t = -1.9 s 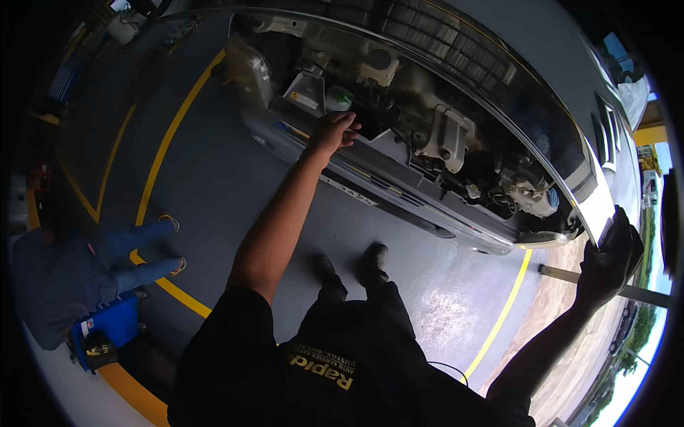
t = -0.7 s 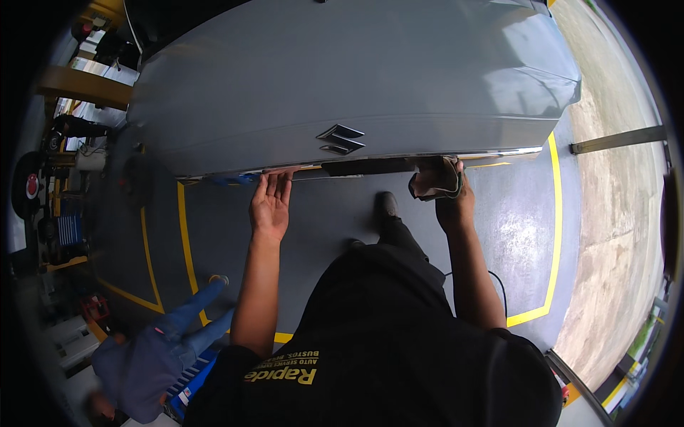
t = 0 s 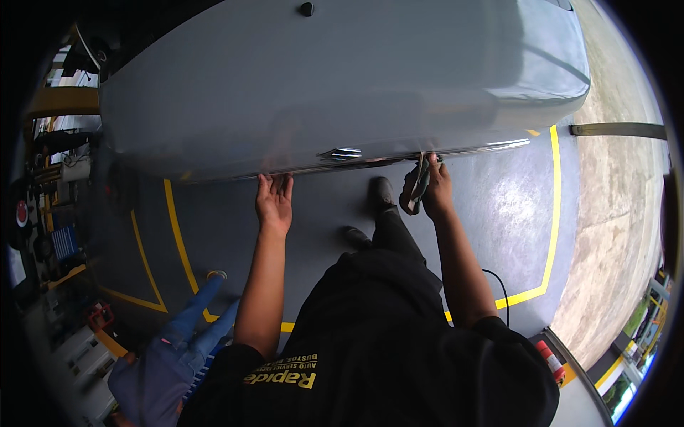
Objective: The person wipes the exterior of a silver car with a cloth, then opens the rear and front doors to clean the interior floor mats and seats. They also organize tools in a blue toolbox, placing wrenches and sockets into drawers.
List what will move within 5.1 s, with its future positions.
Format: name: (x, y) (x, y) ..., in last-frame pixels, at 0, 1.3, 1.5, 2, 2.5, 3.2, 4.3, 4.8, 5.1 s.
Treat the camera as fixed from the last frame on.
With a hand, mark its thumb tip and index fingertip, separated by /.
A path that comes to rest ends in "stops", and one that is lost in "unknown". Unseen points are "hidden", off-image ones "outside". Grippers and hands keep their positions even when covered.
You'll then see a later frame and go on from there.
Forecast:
silver car hood: (331, 77) (332, 70) (339, 75) (337, 82) (320, 79) (344, 65) (213, 86) stops
dirty green and beige rag: (416, 185) (431, 154) (433, 161) (455, 168) (484, 152) (473, 140) (159, 276) (125, 213) (102, 179)
left hand: (258, 174)/(274, 167) (248, 167)/(268, 154) (249, 171)/(268, 155) (248, 177)/(263, 175) (222, 170)/(224, 156) (231, 174)/(251, 157) (154, 256)/(153, 240) (121, 224)/(132, 210) (104, 179)/(111, 171)
right hand: (432, 153)/(422, 162) (447, 143)/(435, 134) (449, 147)/(436, 141) (472, 149)/(463, 147) (495, 126)/(487, 126) (498, 136)/(485, 124) (144, 282)/(143, 277) (113, 203)/(117, 212) (91, 171)/(95, 179)

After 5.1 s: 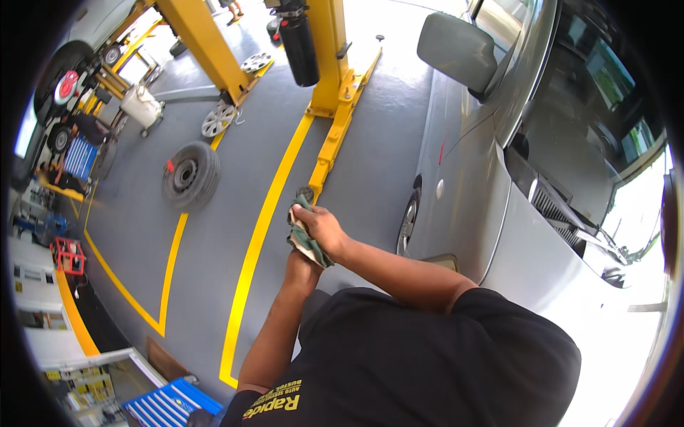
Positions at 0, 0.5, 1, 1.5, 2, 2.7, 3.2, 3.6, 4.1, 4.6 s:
dirty green and beige rag: (307, 235) (359, 119) (403, 86) (422, 71) (411, 28) (419, 30) (425, 36) (428, 47) (491, 60) (554, 77)
silver front passenger door: (465, 96) (465, 96) (465, 96) (465, 96) (465, 96) (433, 98) (364, 91) (363, 93) (421, 112) (421, 112)
beige carpet flap: hidden hidden hidden hidden hidden (508, 52) (508, 52) (508, 52) (520, 79) (528, 104)
left hand: (306, 235)/(320, 230) (366, 122)/(366, 107) (411, 85)/(410, 93) (428, 51)/(423, 58) (421, 26)/(416, 33) (429, 32)/(422, 33) (433, 40)/(425, 41) (434, 49)/(426, 54) (507, 59)/(506, 63) (548, 86)/(554, 86)
right hand: (298, 208)/(293, 222) (377, 101)/(356, 102) (400, 97)/(397, 100) (404, 71)/(406, 75) (454, 54)/(453, 58) (413, 55)/(418, 65) (310, 57)/(315, 65) (288, 68)/(293, 74) (300, 67)/(306, 70) (361, 72)/(362, 71)

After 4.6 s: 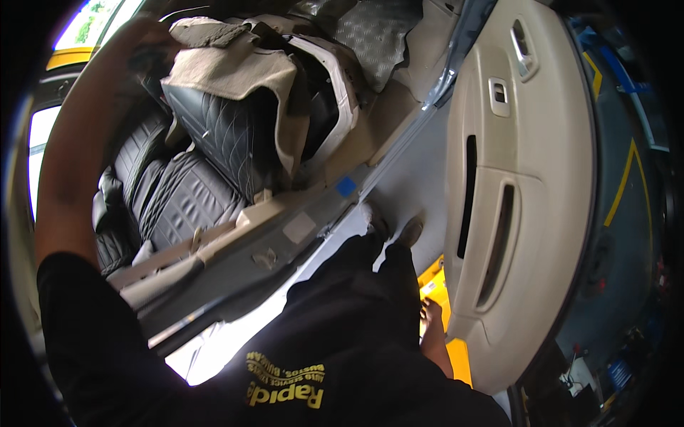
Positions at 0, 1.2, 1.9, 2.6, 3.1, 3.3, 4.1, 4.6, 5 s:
dirty green and beige rag: (155, 62) (150, 114) (234, 80) (220, 150) (276, 72) (271, 83) (251, 83) (257, 83) (259, 87)
black quilted leather seat: (224, 133) (198, 158) (244, 121) (257, 102) (280, 84) (278, 97) stops
beige carpet flap: (240, 69) (237, 134) (272, 59) (292, 54) (293, 80) (291, 90) (283, 113) (286, 107) (288, 104)
left hand: (190, 43)/(171, 55) (171, 90)/(175, 72) (232, 67)/(232, 56) (229, 138)/(228, 136) (283, 77)/(281, 58) (278, 84)/(269, 73) (256, 81)/(260, 75) (263, 77)/(267, 72) (264, 82)/(267, 76)
right hand: (430, 295)/(424, 298) (370, 166)/(368, 162) (320, 71)/(330, 72) (315, 74)/(324, 57) (329, 74)/(324, 66) (373, 89)/(370, 92) (354, 108)/(353, 102) (358, 105)/(363, 109) (357, 116)/(365, 126)

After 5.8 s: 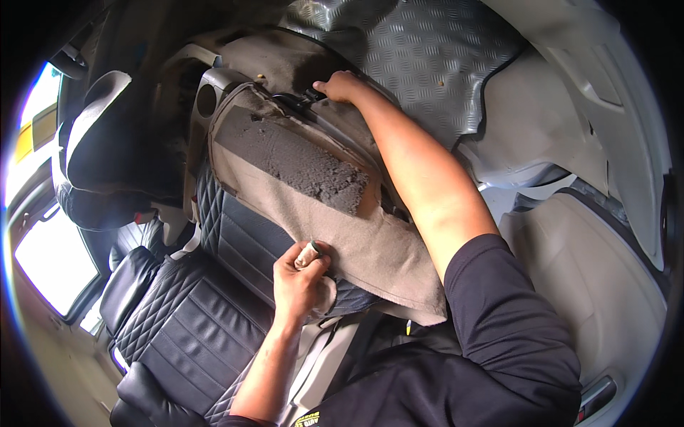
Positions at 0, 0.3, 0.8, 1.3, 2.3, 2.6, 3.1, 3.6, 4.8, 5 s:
dirty green and beige rag: (315, 269) (316, 267) (321, 265) (326, 262) (383, 258) (416, 307) (422, 286) (409, 301) (403, 319) (403, 319)
beige carpet flap: (321, 203) (322, 198) (314, 200) (311, 195) (373, 146) (360, 135) (397, 149) (364, 126) (348, 117) (373, 133)
left hand: (326, 258)/(326, 251) (328, 257)/(329, 250) (332, 259)/(337, 249) (333, 258)/(339, 248) (402, 269)/(403, 218) (421, 308)/(422, 282) (432, 275)/(434, 261) (417, 276)/(422, 256) (414, 296)/(418, 287) (409, 299)/(412, 287)
right hand: (312, 83)/(332, 81) (320, 75)/(332, 77) (309, 96)/(312, 90) (326, 77)/(341, 75) (474, 166)/(473, 154) (424, 204)/(437, 188) (447, 189)/(452, 189) (402, 156)/(422, 131) (349, 84)/(357, 74) (385, 106)/(387, 100)

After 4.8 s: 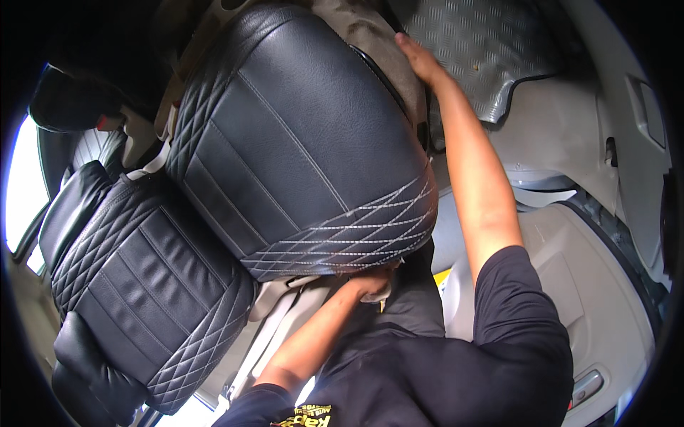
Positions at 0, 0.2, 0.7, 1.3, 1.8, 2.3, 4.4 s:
dirty green and beige rag: (377, 290) (374, 291) (357, 283) (389, 279) (350, 326) (400, 382) (580, 335)
beige carpet flap: (385, 59) (403, 84) (380, 224) (380, 224) (380, 224) (380, 224) hidden
left hand: (394, 267)/(397, 258) (385, 269)/(389, 258) (371, 272)/(365, 266) (396, 275)/(376, 256) (355, 345)/(354, 327) (295, 327)/(299, 319) (557, 286)/(555, 280)
right hand: (393, 31)/(396, 28) (424, 64)/(420, 61) (417, 214)/(416, 204) (399, 274)/(381, 270) (355, 318)/(347, 311) (413, 385)/(409, 379) (591, 340)/(589, 328)

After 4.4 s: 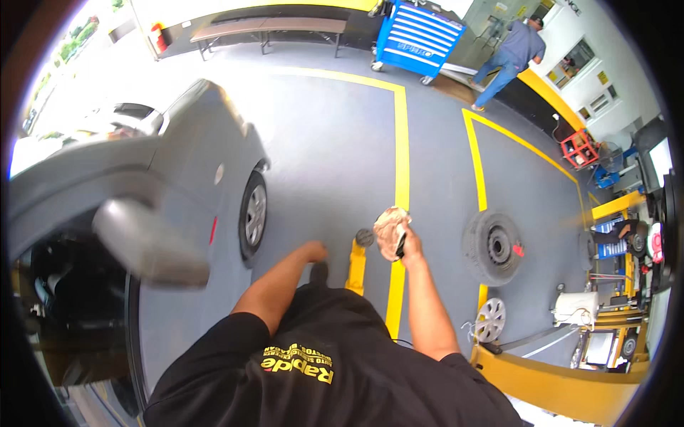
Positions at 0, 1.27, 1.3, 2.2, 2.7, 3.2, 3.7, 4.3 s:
dirty green and beige rag: (391, 233) (281, 52) (277, 49) (155, 56) (114, 78) (78, 122) (57, 176) (93, 189)
left hand: (324, 252)/(324, 252) (296, 59)/(297, 61) (290, 54)/(291, 56) (153, 49)/(153, 58) (116, 75)/(115, 78) (78, 127)/(79, 134) (61, 173)/(60, 183) (92, 192)/(94, 191)
right hand: (405, 215)/(393, 217) (280, 49)/(284, 55) (276, 46)/(280, 52) (157, 55)/(159, 59) (115, 77)/(117, 77) (73, 125)/(76, 129) (50, 173)/(57, 174) (35, 251)/(40, 253)

